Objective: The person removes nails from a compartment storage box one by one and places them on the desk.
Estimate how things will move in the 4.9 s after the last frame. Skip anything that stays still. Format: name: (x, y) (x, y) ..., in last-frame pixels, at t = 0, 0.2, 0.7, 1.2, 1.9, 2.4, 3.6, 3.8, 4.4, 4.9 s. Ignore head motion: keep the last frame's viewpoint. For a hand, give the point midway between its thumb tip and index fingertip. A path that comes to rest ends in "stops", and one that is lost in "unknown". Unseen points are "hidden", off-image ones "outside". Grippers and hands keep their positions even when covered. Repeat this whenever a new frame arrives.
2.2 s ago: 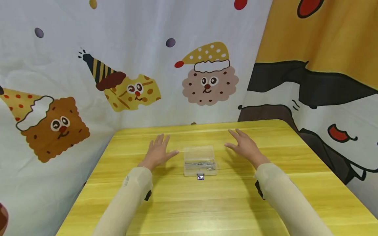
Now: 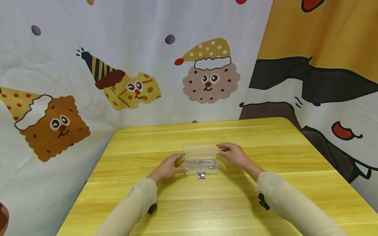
right hand: (218, 149) (218, 152) (216, 157) (214, 158) (213, 160) (212, 161) (211, 162) stops

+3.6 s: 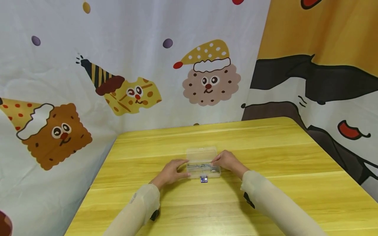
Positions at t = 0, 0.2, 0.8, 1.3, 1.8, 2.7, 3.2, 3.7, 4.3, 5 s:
thin metal nail: hidden hidden hidden hidden hidden hidden (209, 160) (216, 153) (232, 148) (235, 156)
right hand: (213, 165) (213, 166) (212, 166) (210, 166) (207, 166) (212, 167) (216, 163) (224, 153) (238, 149) (242, 157)

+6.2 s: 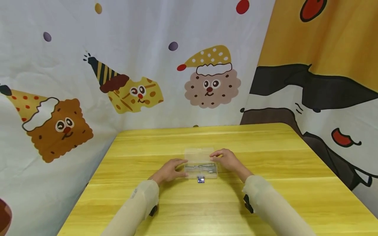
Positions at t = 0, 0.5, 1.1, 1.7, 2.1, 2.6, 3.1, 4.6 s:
right hand: (212, 158) (210, 163) (212, 165) stops

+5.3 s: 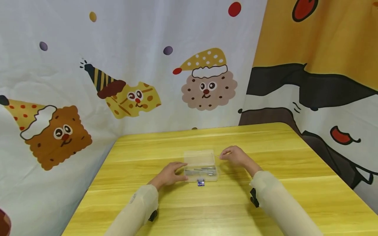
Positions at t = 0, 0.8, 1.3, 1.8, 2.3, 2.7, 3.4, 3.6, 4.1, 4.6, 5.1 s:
thin metal nail: (225, 154) (236, 156) (237, 159) stops
right hand: (222, 158) (242, 159) (242, 160) (224, 157) (213, 165) (210, 167) (210, 169) stops

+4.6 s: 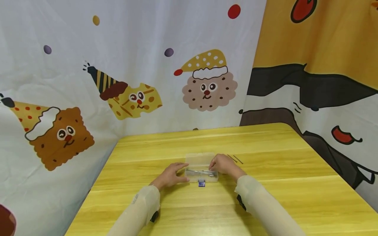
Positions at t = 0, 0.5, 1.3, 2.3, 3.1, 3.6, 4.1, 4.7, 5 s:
thin metal nail: hidden hidden (211, 166) (233, 150) (242, 155) (241, 160) stops
right hand: (211, 171) (210, 171) (211, 171) (236, 154) (247, 159) (245, 162) (247, 160) (241, 156) (224, 158)

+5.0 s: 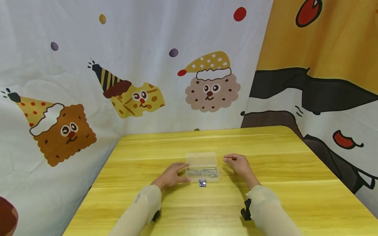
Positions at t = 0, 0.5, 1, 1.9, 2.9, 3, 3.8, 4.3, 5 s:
thin metal nail: hidden hidden hidden hidden (209, 172) (209, 172) (210, 163) (234, 151) (246, 160)
right hand: (225, 159) (213, 167) (212, 169) (212, 170) (212, 172) (212, 172) (214, 164) (237, 153) (251, 164)

